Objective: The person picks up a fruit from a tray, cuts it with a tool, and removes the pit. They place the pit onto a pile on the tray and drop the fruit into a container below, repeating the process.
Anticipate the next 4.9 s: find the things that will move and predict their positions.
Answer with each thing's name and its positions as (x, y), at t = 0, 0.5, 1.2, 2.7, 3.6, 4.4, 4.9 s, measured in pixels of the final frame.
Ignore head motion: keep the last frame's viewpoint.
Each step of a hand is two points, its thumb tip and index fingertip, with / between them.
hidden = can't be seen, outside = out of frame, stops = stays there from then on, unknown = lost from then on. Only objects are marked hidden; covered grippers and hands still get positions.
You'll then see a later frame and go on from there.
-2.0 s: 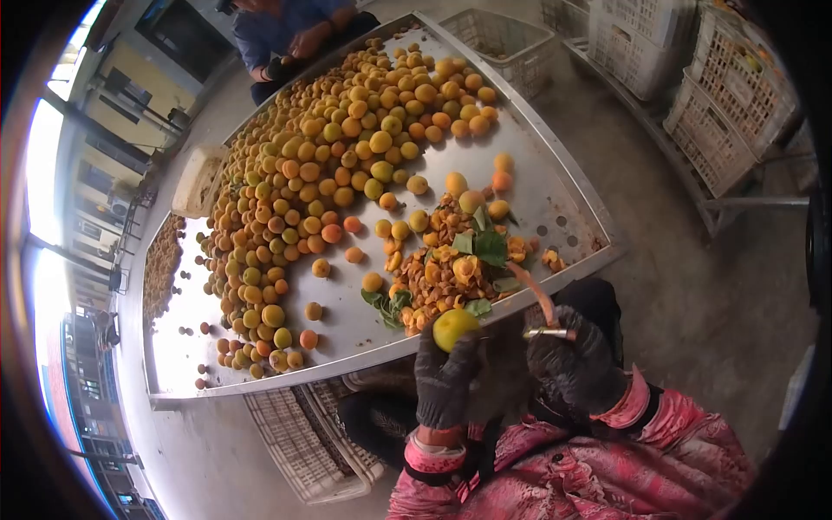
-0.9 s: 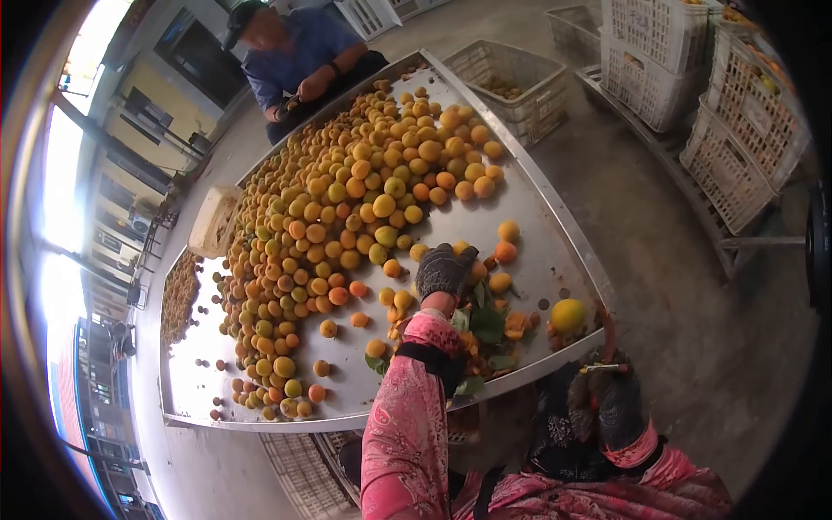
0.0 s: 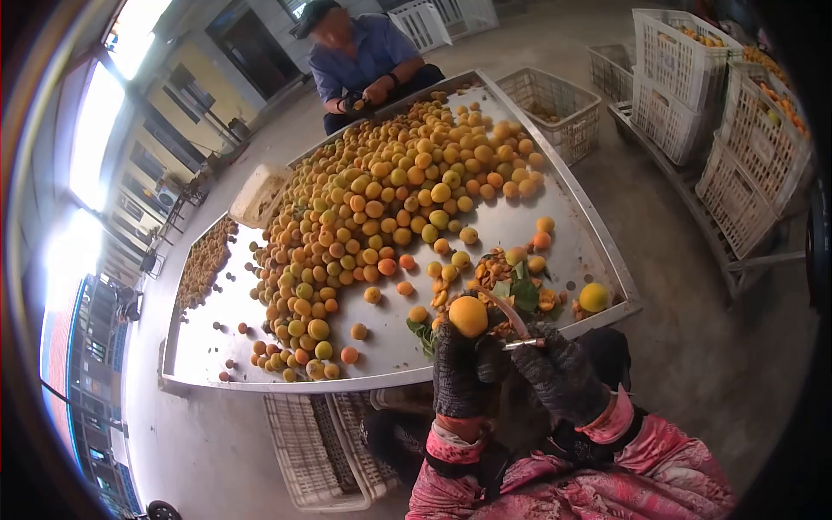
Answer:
curved knife with pitting tip: (525, 341) (509, 356) (510, 354) (506, 370) (503, 365) stops
orange apricot: (468, 316) (457, 344) (461, 345) (468, 363) (477, 357) (474, 359) (471, 351)
left hand: (443, 325)/(479, 309) (434, 342)/(456, 323) (445, 352)/(454, 324) (471, 377)/(461, 345) (476, 365)/(479, 348) (472, 368)/(472, 347) (462, 358)/(470, 337)
right hand: (516, 369)/(510, 348) (511, 382)/(495, 366) (503, 379)/(498, 357) (512, 396)/(493, 378) (504, 394)/(495, 373) (508, 385)/(499, 361) (495, 391)/(486, 367)

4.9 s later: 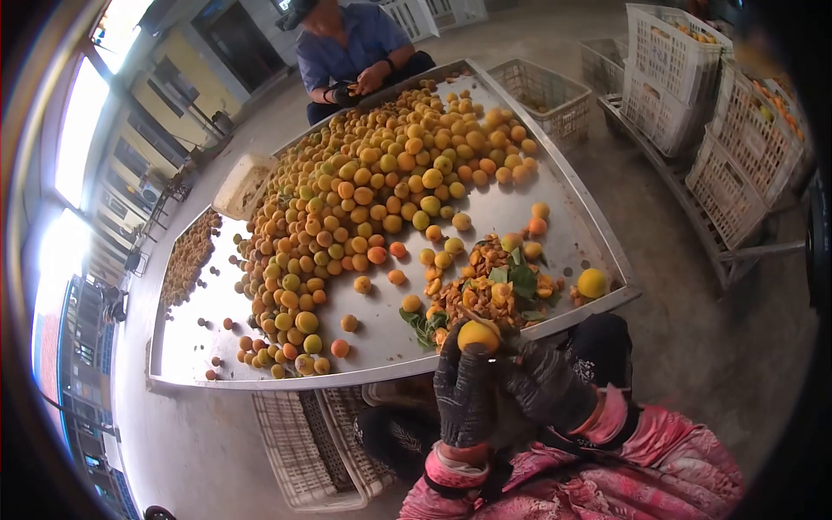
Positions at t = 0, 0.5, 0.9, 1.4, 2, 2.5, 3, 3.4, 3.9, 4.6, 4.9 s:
curved knife with pitting tip: (506, 348) (520, 355) (518, 351) (519, 346) (525, 348) (528, 348) (520, 351) (520, 357) (532, 344) (507, 389) (506, 388)
orange apricot: (478, 338) (486, 343) (492, 337) (493, 335) (503, 338) (507, 341) (495, 341) (498, 346) (486, 364) (473, 387) (477, 391)
left hand: (469, 345)/(474, 324) (484, 354)/(481, 327) (502, 358)/(488, 333) (497, 350)/(492, 331) (510, 342)/(510, 330) (522, 356)/(512, 336) (499, 351)/(491, 336) (503, 350)/(497, 341) (474, 363)/(487, 359) (444, 379)/(466, 371) (432, 392)/(446, 385)
right hand: (502, 380)/(492, 355) (522, 393)/(501, 370) (519, 371)/(508, 345) (520, 368)/(511, 338) (530, 369)/(516, 341) (531, 378)/(511, 355) (522, 375)/(515, 343) (521, 389)/(504, 372) (517, 374)/(510, 347) (480, 411)/(484, 373) (483, 408)/(483, 378)

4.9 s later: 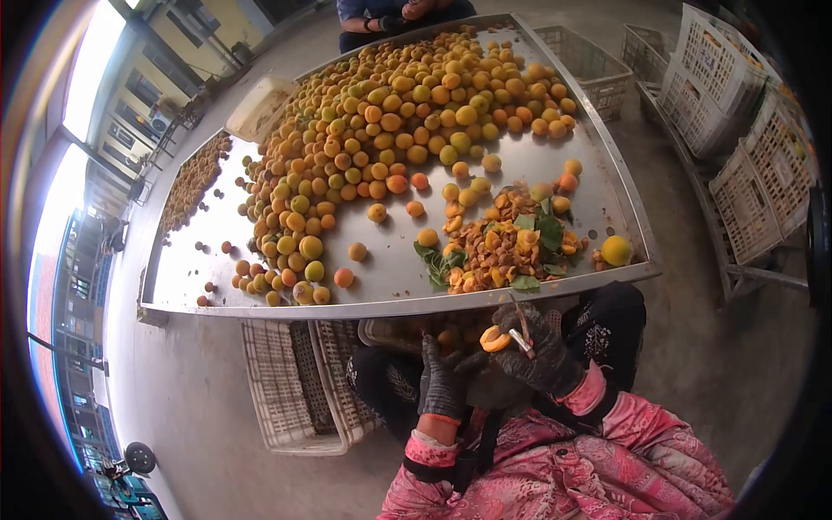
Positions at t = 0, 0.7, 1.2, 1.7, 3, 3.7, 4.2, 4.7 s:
curved knife with pitting tip: (525, 341) (583, 303) (647, 266) (632, 278) (609, 280) (568, 322) (504, 349) (513, 287)
orange apricot: (494, 339) (486, 326) (553, 334) (535, 342) (533, 345) hidden hidden hidden
left hand: (441, 336)/(454, 331) (497, 320)/(487, 297) (544, 333)/(561, 316) (512, 317)/(539, 326) (534, 327)/(539, 325) (530, 331)/(532, 336) (477, 319)/(503, 323) (451, 334)/(469, 326)
right hand: (497, 359)/(504, 325) (549, 320)/(540, 306) (624, 264)/(617, 244) (604, 280)/(601, 257) (579, 286)/(577, 276) (542, 333)/(547, 321) (507, 359)/(498, 332) (500, 300)/(500, 276)

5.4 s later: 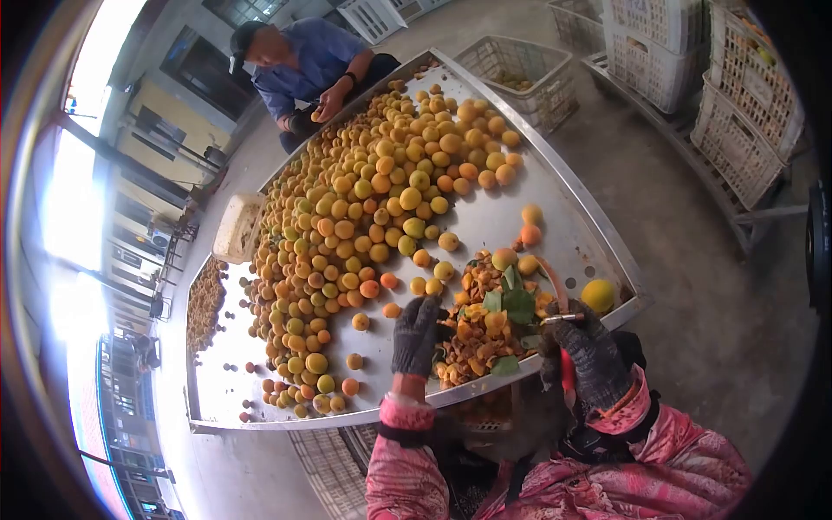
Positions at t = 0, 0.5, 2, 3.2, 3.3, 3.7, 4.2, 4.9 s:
curved knife with pitting tip: (563, 316) (556, 320) (499, 394) (504, 388) (504, 391) (507, 378) (495, 387) (484, 402)
small yellow apricot: (449, 240) (452, 240) (462, 389) (478, 375) (472, 388) (482, 379) (475, 375) (469, 378)
left hand: (433, 303)/(439, 299) (459, 248)/(443, 231) (455, 403)/(461, 366) (488, 405)/(471, 371) (470, 402)/(469, 371) (477, 390)/(487, 377) (489, 395)/(475, 372) (497, 410)/(480, 378)
right hand: (559, 335)/(551, 325) (551, 334)/(543, 328) (501, 423)/(481, 406) (516, 415)/(497, 397) (515, 422)/(494, 408) (504, 407)/(495, 387) (496, 414)/(493, 392) (484, 432)/(478, 408)

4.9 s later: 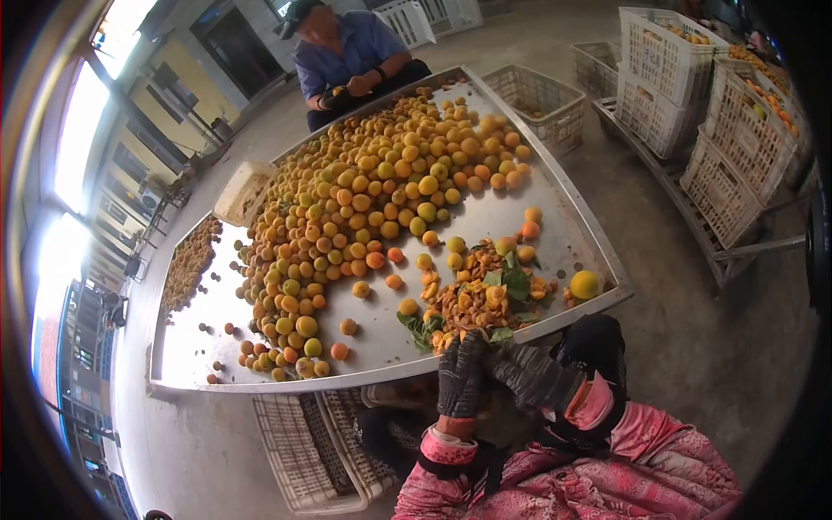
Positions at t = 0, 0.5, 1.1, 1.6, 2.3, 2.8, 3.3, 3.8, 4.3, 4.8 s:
curved knife with pitting tip: (491, 346) (494, 353) (502, 349) (490, 359) (491, 362) (488, 377) (484, 371) (490, 366) (519, 337) (561, 297)
small yellow apricot: (471, 337) (469, 345) (478, 364) (480, 369) (483, 372) (481, 383) (471, 380) (459, 371) (451, 353) (463, 360)
left hand: (493, 371)/(481, 337) (483, 356)/(483, 341) (462, 359)/(484, 361) (504, 394)/(494, 365) (504, 386)/(492, 363) (453, 370)/(472, 364) (446, 387)/(456, 375) (449, 379)/(447, 364) (450, 362)/(438, 339) (483, 363)/(470, 339)
right hand: (490, 375)/(484, 354) (492, 385)/(483, 361) (492, 381)/(482, 345) (486, 392)/(474, 358) (487, 400)/(474, 362) (475, 401)/(473, 369) (472, 395)/(473, 366) (471, 387)/(467, 356) (513, 345)/(512, 315) (535, 299)/(536, 276)

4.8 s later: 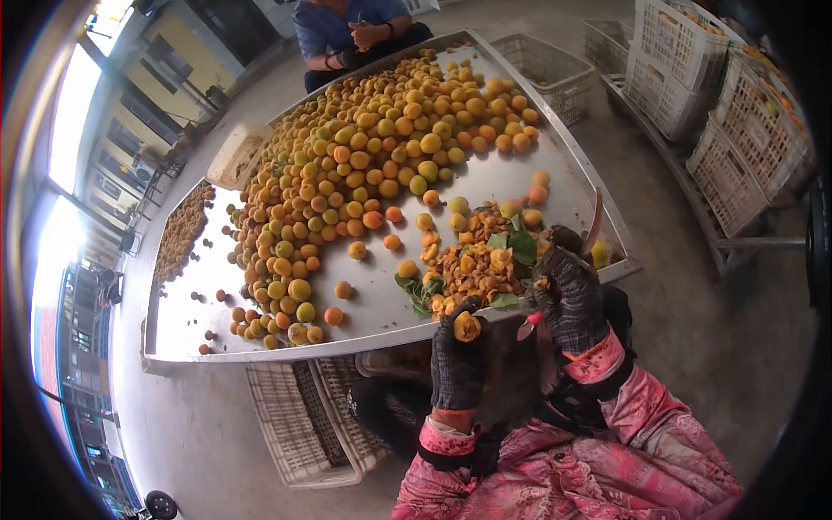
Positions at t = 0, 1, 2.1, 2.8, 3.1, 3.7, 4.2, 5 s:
curved knife with pitting tip: (576, 261) (576, 274) (549, 266) (530, 266) (538, 347) (584, 278) (549, 276) (581, 280)
small yellow apricot: (467, 326) (518, 355) (522, 353) (529, 362) (522, 359) (507, 351) (511, 355) (488, 332)
left hand: (489, 331)/(475, 304) (531, 345)/(521, 328) (518, 339)/(521, 337) (541, 355)/(530, 336) (515, 339)/(522, 328) (481, 328)/(505, 332) (515, 348)/(508, 330) (469, 313)/(489, 309)
right hand: (548, 262)/(549, 238) (543, 286)/(539, 262) (516, 306)/(516, 288) (510, 307)/(505, 288) (502, 351)/(493, 338) (532, 300)/(542, 283) (514, 308)/(515, 305) (552, 282)/(554, 264)

